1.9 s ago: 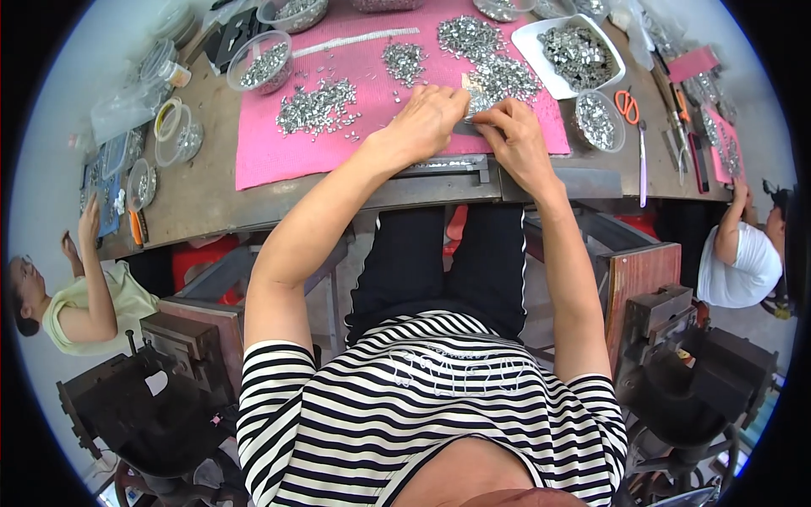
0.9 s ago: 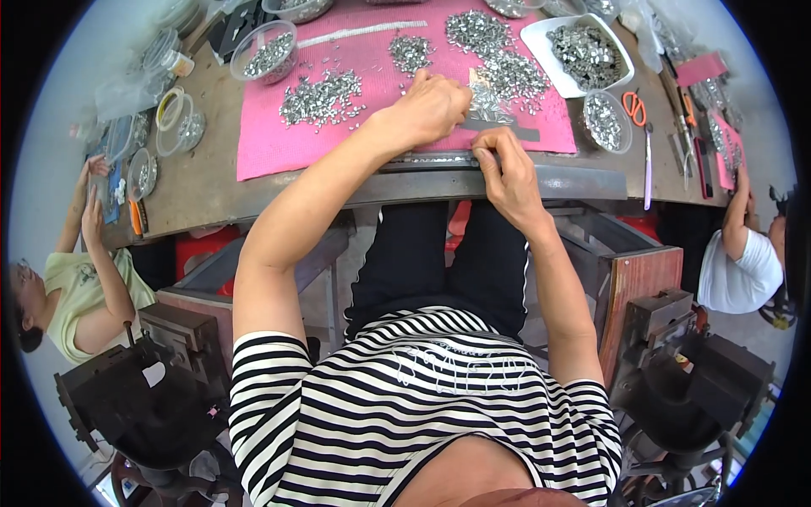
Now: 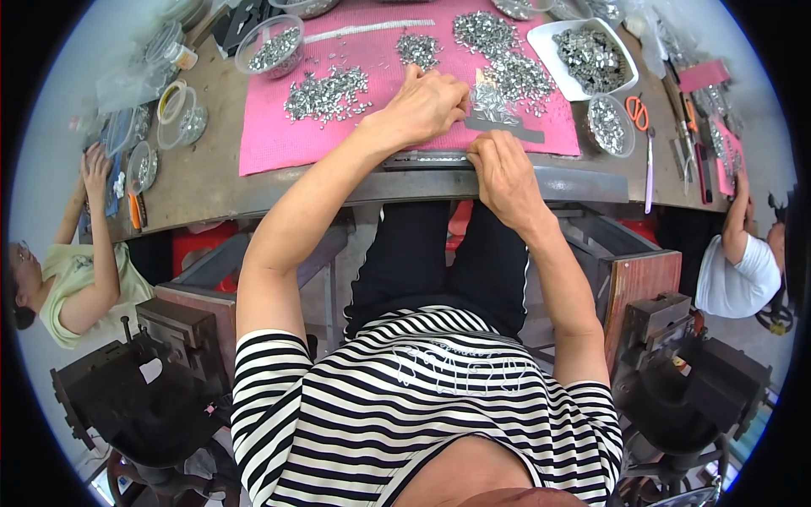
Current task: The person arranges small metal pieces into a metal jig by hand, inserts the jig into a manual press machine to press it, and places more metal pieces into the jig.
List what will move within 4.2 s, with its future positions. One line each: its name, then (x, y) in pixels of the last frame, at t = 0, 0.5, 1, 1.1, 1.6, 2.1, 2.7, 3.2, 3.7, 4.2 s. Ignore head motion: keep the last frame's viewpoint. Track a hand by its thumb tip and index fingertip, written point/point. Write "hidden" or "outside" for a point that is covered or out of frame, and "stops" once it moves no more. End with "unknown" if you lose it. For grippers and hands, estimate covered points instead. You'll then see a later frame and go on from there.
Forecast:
dark metal jig with hinged lid: (433, 161) (435, 165) (450, 159) (450, 159) (450, 159) (450, 159) (454, 162) (443, 161) (469, 163) (479, 166)
left hand: (459, 113)/(458, 106) (458, 123)/(459, 116) (465, 113)/(463, 107) (462, 114)/(461, 107) (455, 123)/(458, 115) (468, 120)/(478, 115) (460, 121)/(468, 117) (457, 156)/(458, 136) (459, 162)/(473, 145) (465, 165)/(467, 159)
right hand: (472, 156)/(476, 150) (470, 166)/(473, 160) (505, 140)/(501, 135) (515, 126)/(512, 121) (523, 47)/(523, 43) (523, 45)/(524, 44) (486, 158)/(488, 152) (483, 161)/(484, 153) (495, 157)/(489, 148) (501, 157)/(496, 148)

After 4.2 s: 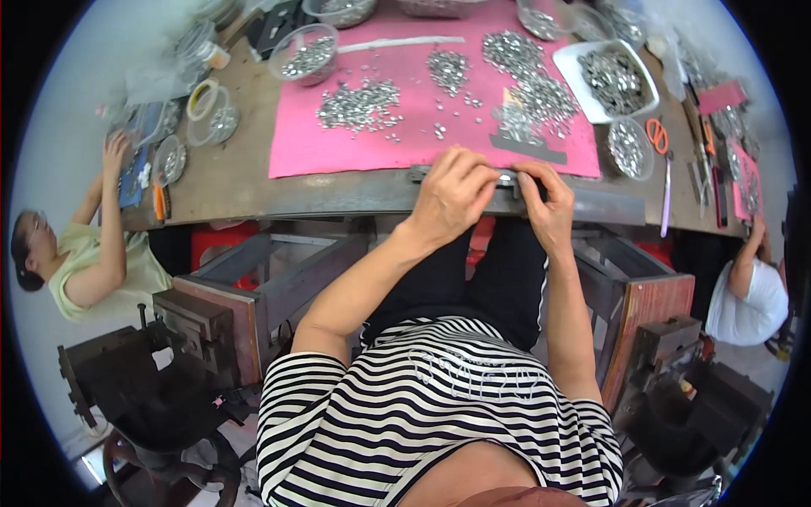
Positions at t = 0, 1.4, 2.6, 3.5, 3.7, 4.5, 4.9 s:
dark metal jig with hinged lid: (502, 181) (476, 178) (476, 178) (452, 174) (449, 172) (455, 175) (455, 175)
pile of small silver metal pieces: (359, 106) (359, 106) (359, 106) (359, 106) (359, 106) (358, 104) (381, 117)
left hand: (488, 180)/(490, 174) (401, 140)/(400, 136) (445, 172)/(444, 166) (443, 181)/(439, 145) (442, 180)/(437, 145) (364, 116)/(336, 93) (392, 132)/(368, 100)
right hand: (523, 174)/(519, 165) (403, 78)/(407, 76) (477, 140)/(479, 132) (464, 169)/(465, 163) (460, 169)/(462, 163) (370, 99)/(355, 82) (396, 116)/(379, 101)

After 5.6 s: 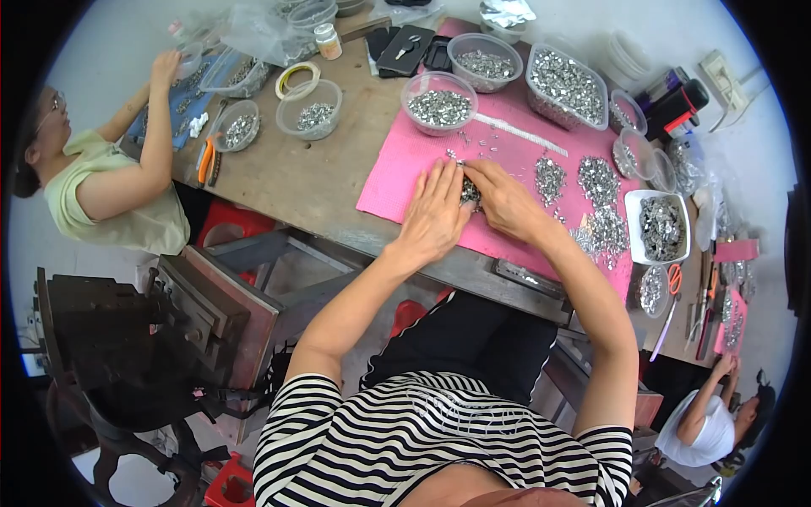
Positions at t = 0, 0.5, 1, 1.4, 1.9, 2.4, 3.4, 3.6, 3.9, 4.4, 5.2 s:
pile of small silver metal pieces: (468, 189) (485, 197) (486, 195) (478, 194) (474, 190) (487, 201) (497, 196) (499, 194) (499, 200) (482, 191) (482, 191)
left hand: (470, 206)/(456, 167) (475, 191)/(461, 154) (479, 179)/(466, 147) (475, 172)/(474, 141) (464, 187)/(459, 153) (485, 216)/(481, 179) (480, 204)/(486, 178) (492, 206)/(495, 184) (492, 206)/(494, 198) (501, 237)/(505, 233) (522, 262)/(524, 257)
right hand: (481, 195)/(467, 166) (479, 157)/(467, 133) (493, 150)/(484, 132) (487, 172)/(477, 152) (487, 175)/(478, 151) (498, 201)/(491, 182) (527, 204)/(521, 191) (513, 210)/(513, 199) (534, 230)/(538, 226) (549, 248)/(551, 240) (539, 277)/(543, 272)

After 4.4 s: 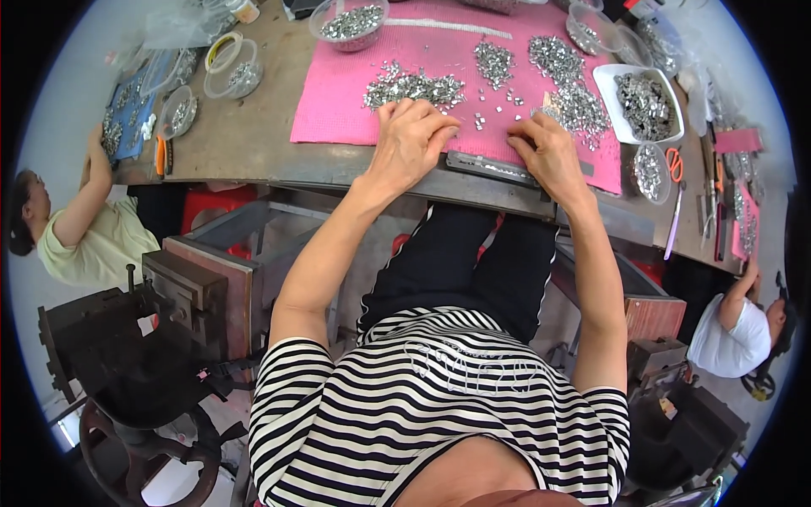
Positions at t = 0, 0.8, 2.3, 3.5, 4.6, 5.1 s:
dark metal jig with hinged lid: (497, 169) (494, 168) (517, 176) stops
left hand: (453, 134)/(457, 129) (482, 156)/(482, 149) (444, 116)/(444, 110) (500, 177)/(503, 167) (497, 177)/(500, 160) (494, 176)/(497, 156)
right hand: (514, 138)/(515, 129) (508, 169)/(510, 163) (505, 142)/(510, 135) (491, 111)/(487, 102) (513, 147)/(515, 141) (529, 154)/(531, 149)

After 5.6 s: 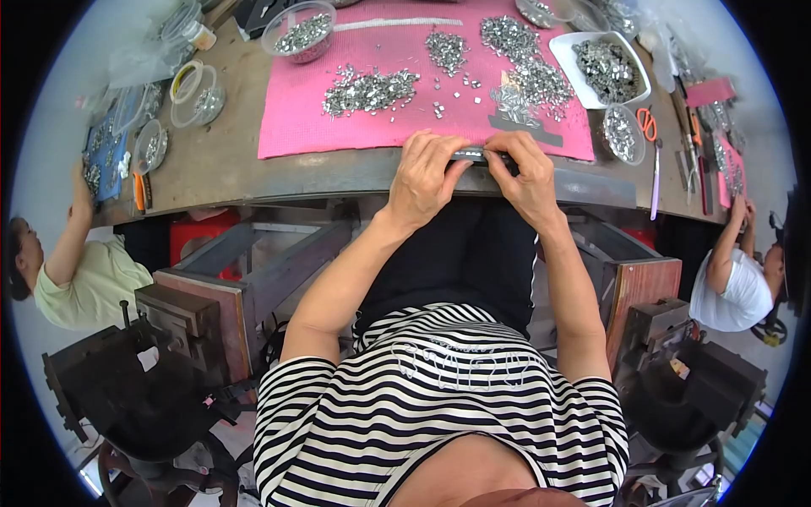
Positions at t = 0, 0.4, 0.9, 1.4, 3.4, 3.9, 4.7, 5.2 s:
dark metal jig with hinged lid: (470, 156) (467, 155) (588, 214) (655, 328) (653, 335) (658, 325) (634, 259) (479, 159)
black press handwheel: (678, 475) (678, 475) (678, 475) (678, 475) hidden (660, 472) (675, 469) (675, 469)
silver linked metal band: hidden hidden hidden hidden hidden hidden (636, 259) (481, 161)
left hand: (465, 162)/(464, 141) (438, 164)/(426, 125) (555, 191)/(570, 175) (669, 302)/(677, 304) (632, 356)/(667, 329) (676, 307)/(692, 305) (622, 260)/(631, 243) (463, 167)/(465, 146)
right hand: (490, 153)/(492, 146) (514, 178)/(517, 141) (597, 266)/(618, 250) (629, 341)/(638, 362) unknown

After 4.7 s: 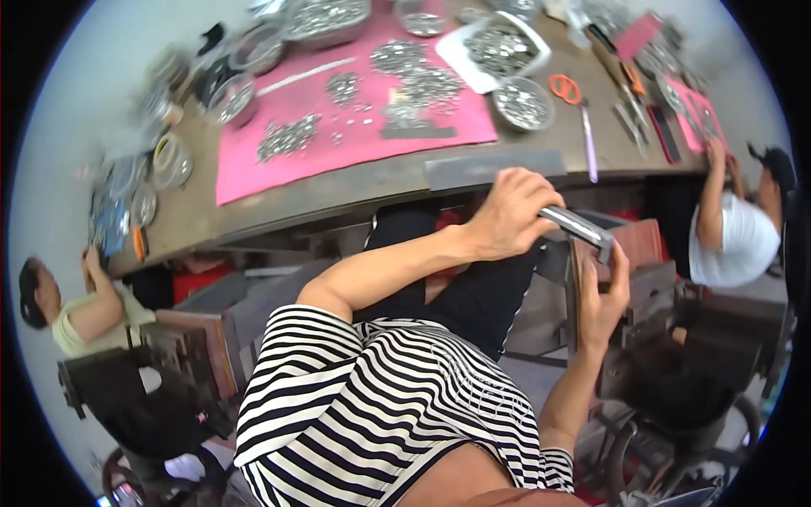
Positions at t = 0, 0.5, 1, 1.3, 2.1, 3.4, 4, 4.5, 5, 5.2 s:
dark metal jig with hinged lid: (573, 226) (386, 172) (393, 168) (367, 168) (373, 167) (389, 159) stops
silver linked metal band: (574, 224) (390, 173) (386, 166) (384, 161) (385, 153) hidden hidden hidden hidden hidden
left hand: (552, 229)/(557, 208) (372, 182)/(368, 163) (370, 180)/(368, 159) (288, 204)/(289, 188) (360, 183)/(344, 156) (433, 122)/(432, 115) (431, 123)/(432, 118) (384, 161)/(381, 156) (378, 156)/(381, 148) (379, 153)/(381, 147)
right hand: (586, 264)/(610, 240) (434, 176)/(425, 150) (417, 174)/(424, 141) (413, 170)/(420, 142) (417, 139)/(412, 133) (463, 126)/(462, 118) (462, 125)/(463, 117) (420, 147)/(418, 140) (413, 153)/(408, 146) (453, 118)/(452, 112)

